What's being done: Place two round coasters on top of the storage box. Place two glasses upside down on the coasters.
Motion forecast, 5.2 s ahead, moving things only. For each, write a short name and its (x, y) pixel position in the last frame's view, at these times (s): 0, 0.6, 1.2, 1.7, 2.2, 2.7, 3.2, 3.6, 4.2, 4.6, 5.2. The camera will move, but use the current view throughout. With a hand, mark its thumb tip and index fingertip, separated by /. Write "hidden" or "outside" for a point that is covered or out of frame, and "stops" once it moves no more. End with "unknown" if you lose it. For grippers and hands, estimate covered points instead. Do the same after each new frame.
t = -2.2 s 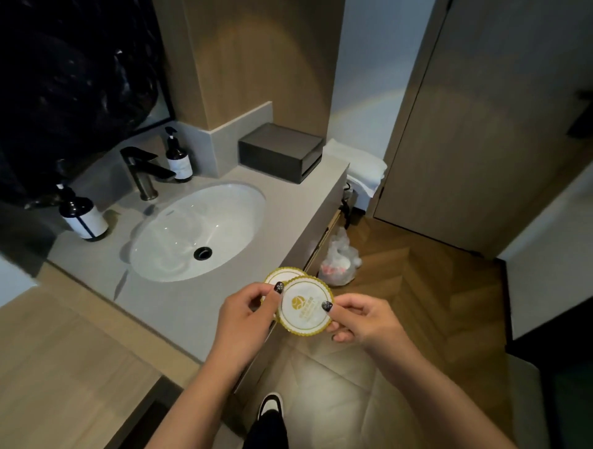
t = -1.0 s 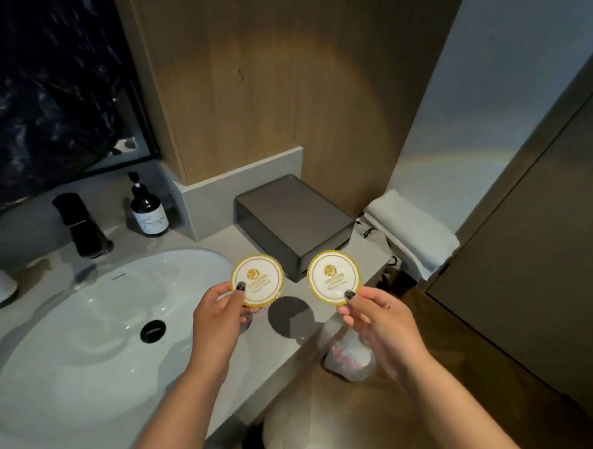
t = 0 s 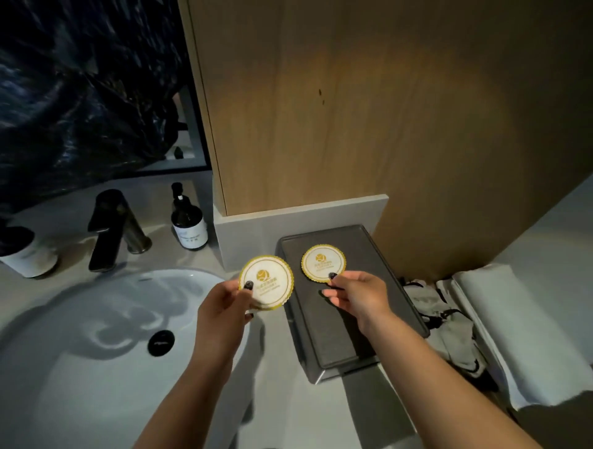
round white gold-rimmed coaster: (323, 264) (313, 259) (310, 253) stops
round white gold-rimmed coaster: (266, 282) (268, 274) (286, 278) (351, 273) (358, 270) (352, 247) stops
left hand: (249, 288)/(251, 285) (257, 282)/(258, 279) (272, 285)/(276, 282) (336, 286)/(339, 273) (342, 288)/(321, 271) (343, 290)/(322, 278) (344, 291)/(323, 278) (343, 293)/(323, 281) (338, 302)/(313, 268) (298, 353)/(250, 317) outside
right hand: (331, 278)/(336, 276) (324, 287)/(321, 266) (325, 277)/(316, 257) (366, 275)/(372, 257) (375, 277)/(366, 267) (363, 265)/(351, 256) (364, 267)/(350, 259) (364, 268)/(350, 259) (359, 284)/(348, 262) (323, 326)/(298, 290) outside/(118, 415)

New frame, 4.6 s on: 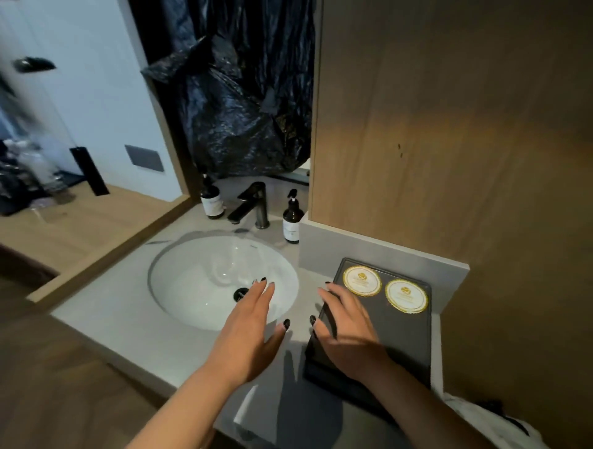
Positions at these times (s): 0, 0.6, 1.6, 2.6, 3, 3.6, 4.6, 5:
left hand: (287, 318)/(272, 274) (129, 313)/(124, 276) (43, 268)/(44, 248) outside outside (18, 184)/(25, 175) (52, 192)/(61, 180) (50, 188)/(59, 181)
right hand: (316, 315)/(318, 285) (171, 311)/(190, 280) (69, 256)/(87, 240) outside/(22, 205) (22, 201)/(41, 195) (25, 202)/(51, 196) (27, 206)/(54, 201) (22, 203)/(47, 197)

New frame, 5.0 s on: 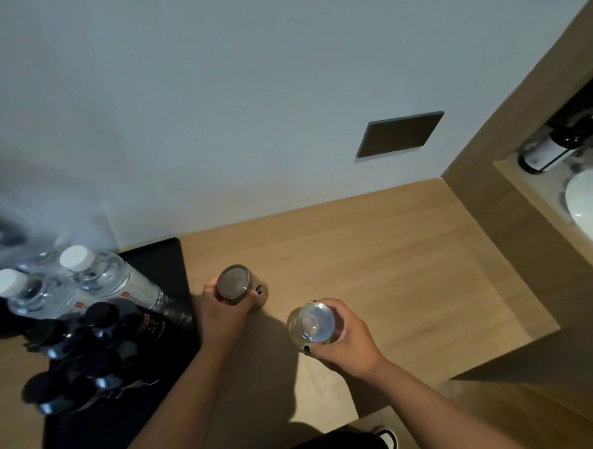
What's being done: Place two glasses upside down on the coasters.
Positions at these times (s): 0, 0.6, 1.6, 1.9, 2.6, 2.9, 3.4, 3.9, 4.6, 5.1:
smoky grey glass: (241, 286) (342, 266) outside outside outside outside outside outside outside outside
clear iridescent glass: (311, 325) (489, 310) outside outside outside outside outside outside outside outside
left hand: (258, 293)/(225, 273) (348, 257)/(345, 251) outside outside outside outside outside outside outside outside
right hand: (306, 351)/(314, 307) (512, 317)/(501, 289) outside outside outside outside outside outside outside outside

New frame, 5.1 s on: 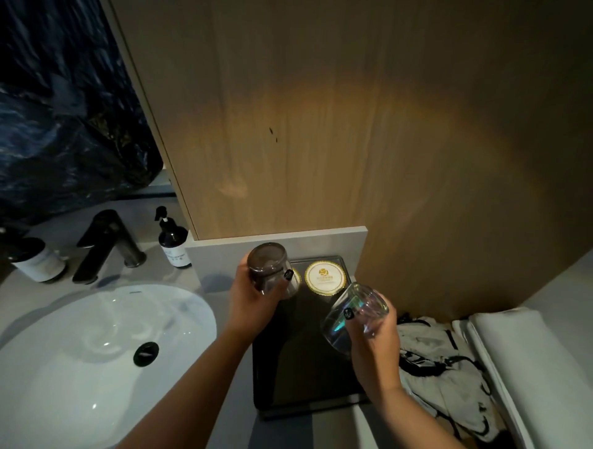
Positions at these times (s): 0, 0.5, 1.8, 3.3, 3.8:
clear iridescent glass: (354, 318) (354, 318) (352, 317) (325, 263) (326, 264)
left hand: (287, 280)/(266, 254) (292, 275)/(272, 248) (297, 285)/(255, 251) (327, 330)/(317, 287) (323, 334)/(317, 298)
right hand: (338, 314)/(365, 292) (344, 316)/(366, 293) (346, 313)/(363, 298) (314, 268)/(333, 245) (315, 271)/(333, 247)

